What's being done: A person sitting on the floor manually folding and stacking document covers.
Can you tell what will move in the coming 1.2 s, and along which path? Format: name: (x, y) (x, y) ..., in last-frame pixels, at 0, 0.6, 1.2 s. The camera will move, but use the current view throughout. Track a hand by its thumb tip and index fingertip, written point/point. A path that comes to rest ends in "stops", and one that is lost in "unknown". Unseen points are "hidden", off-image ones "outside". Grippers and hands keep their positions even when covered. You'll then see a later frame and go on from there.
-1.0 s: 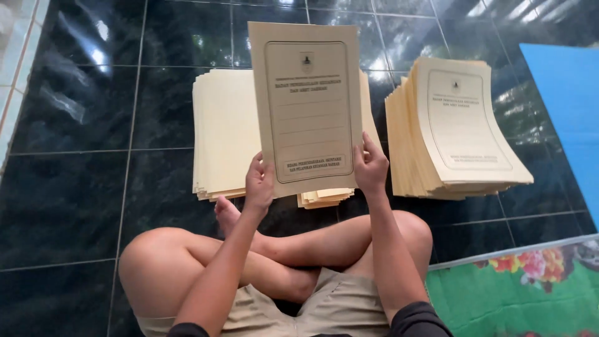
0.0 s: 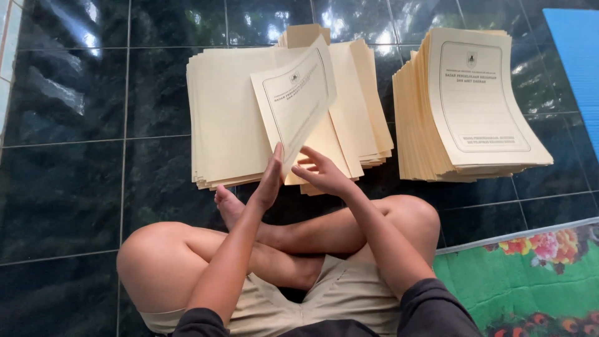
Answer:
cream printed document folder: (299, 108) (279, 113) (280, 114)
left hand: (289, 155)/(281, 139) (251, 153)/(280, 167) (308, 172)/(307, 161)
right hand: (293, 172)/(295, 150) (300, 168)/(302, 146) (318, 177)/(315, 175)

